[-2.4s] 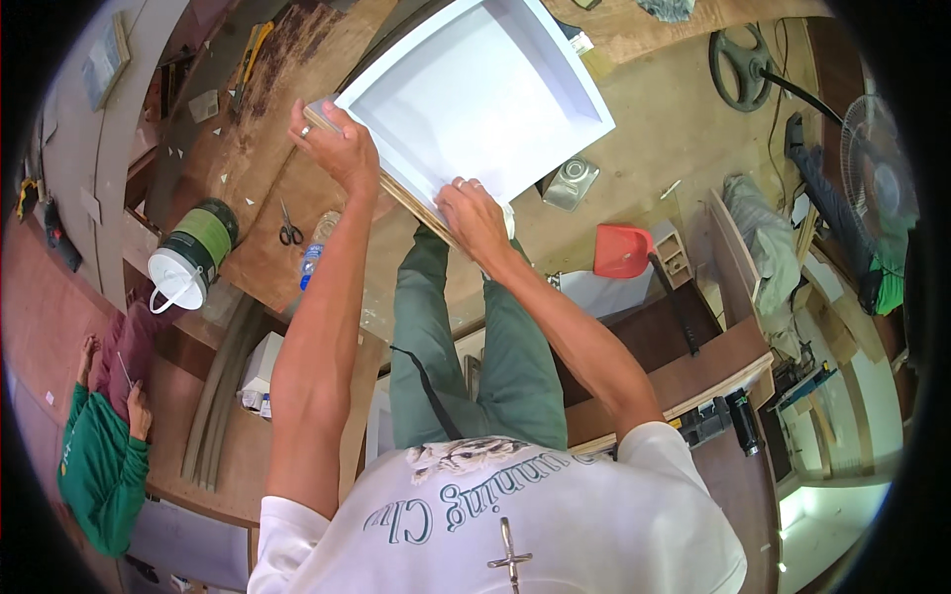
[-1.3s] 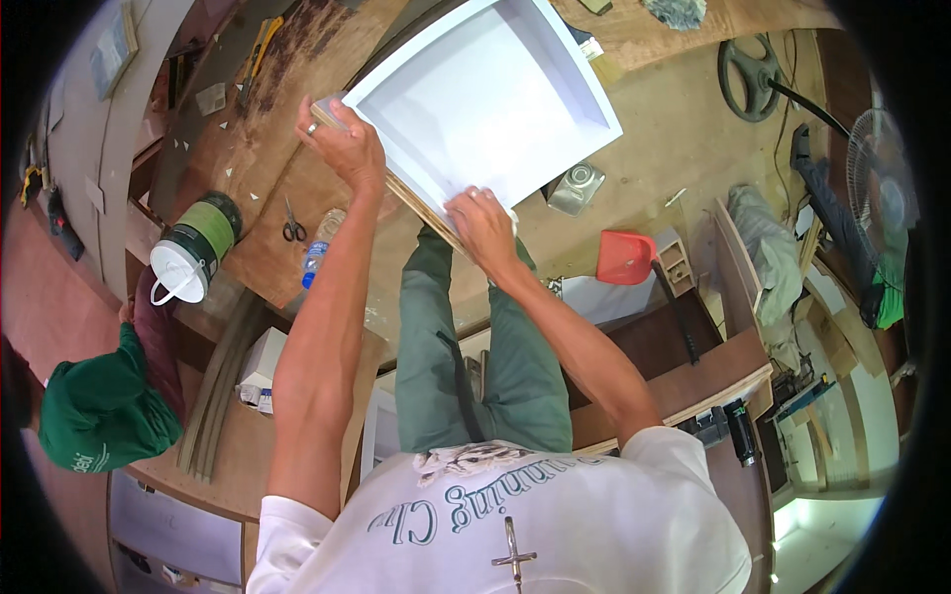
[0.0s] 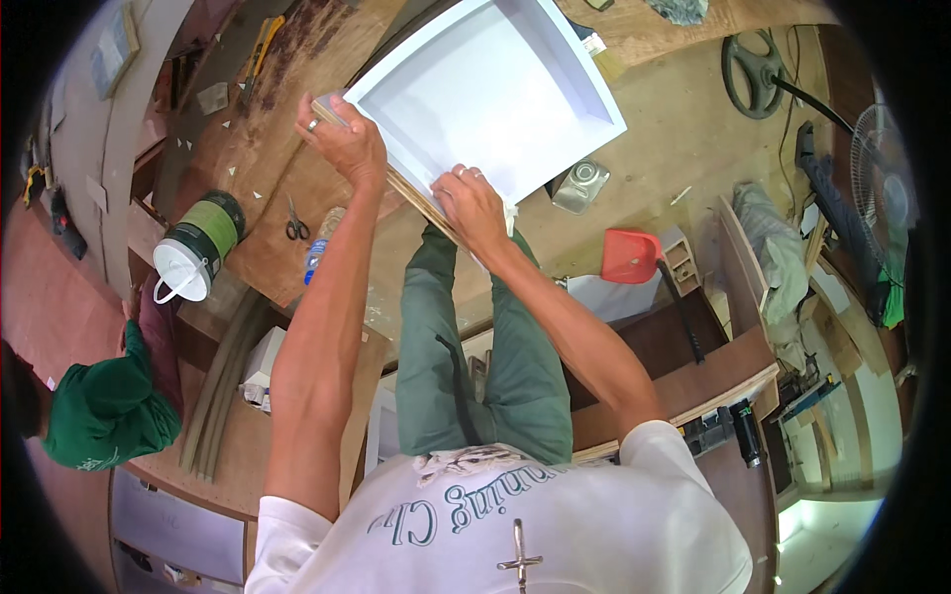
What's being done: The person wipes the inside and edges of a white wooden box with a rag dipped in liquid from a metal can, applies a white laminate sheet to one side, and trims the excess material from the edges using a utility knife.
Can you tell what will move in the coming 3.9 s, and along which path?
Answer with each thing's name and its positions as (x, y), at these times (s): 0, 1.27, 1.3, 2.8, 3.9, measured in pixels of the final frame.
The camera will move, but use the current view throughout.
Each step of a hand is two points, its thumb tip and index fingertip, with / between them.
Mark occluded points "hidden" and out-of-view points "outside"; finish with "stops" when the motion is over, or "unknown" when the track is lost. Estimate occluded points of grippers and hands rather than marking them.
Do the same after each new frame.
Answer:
white rag: (508, 217) (523, 239) (519, 233) (526, 240) (452, 203)
right hand: (449, 200)/(450, 197) (466, 218)/(463, 218) (460, 211)/(458, 210) (469, 219)/(471, 217) (459, 205)/(460, 202)

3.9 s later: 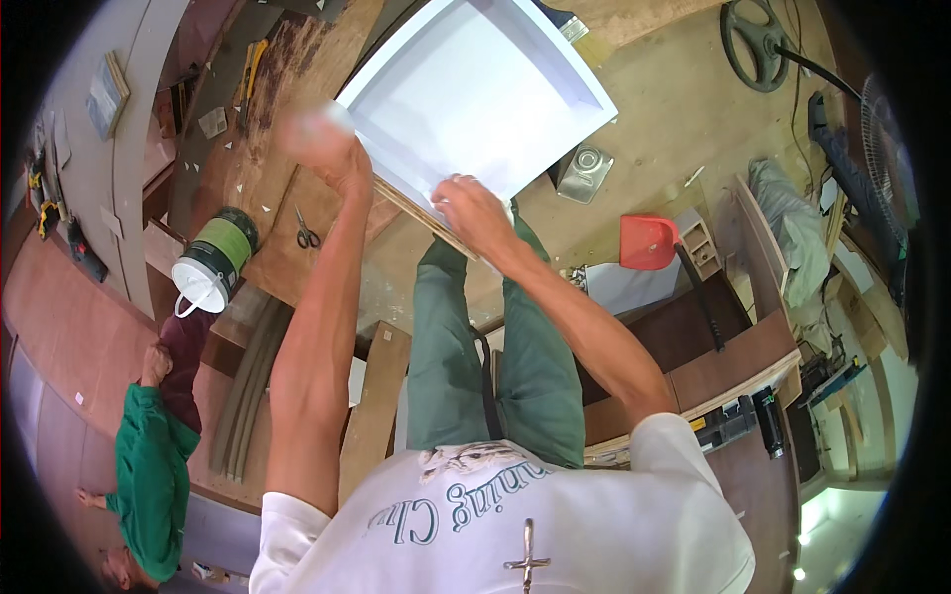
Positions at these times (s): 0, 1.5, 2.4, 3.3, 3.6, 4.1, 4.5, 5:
white wooden box: (473, 107) (453, 116) (442, 114) (446, 114) (454, 116) (450, 113) stops
white rag: (443, 205) (533, 260) (546, 136) (512, 235) (556, 230) (552, 198) (541, 208) (500, 267)
right hand: (450, 206)/(451, 203) (499, 222)/(501, 220) (485, 152)/(483, 150) (469, 195)/(472, 193) (491, 215)/(489, 210) (486, 204)/(489, 202) (483, 212)/(482, 208) (487, 225)/(485, 220)

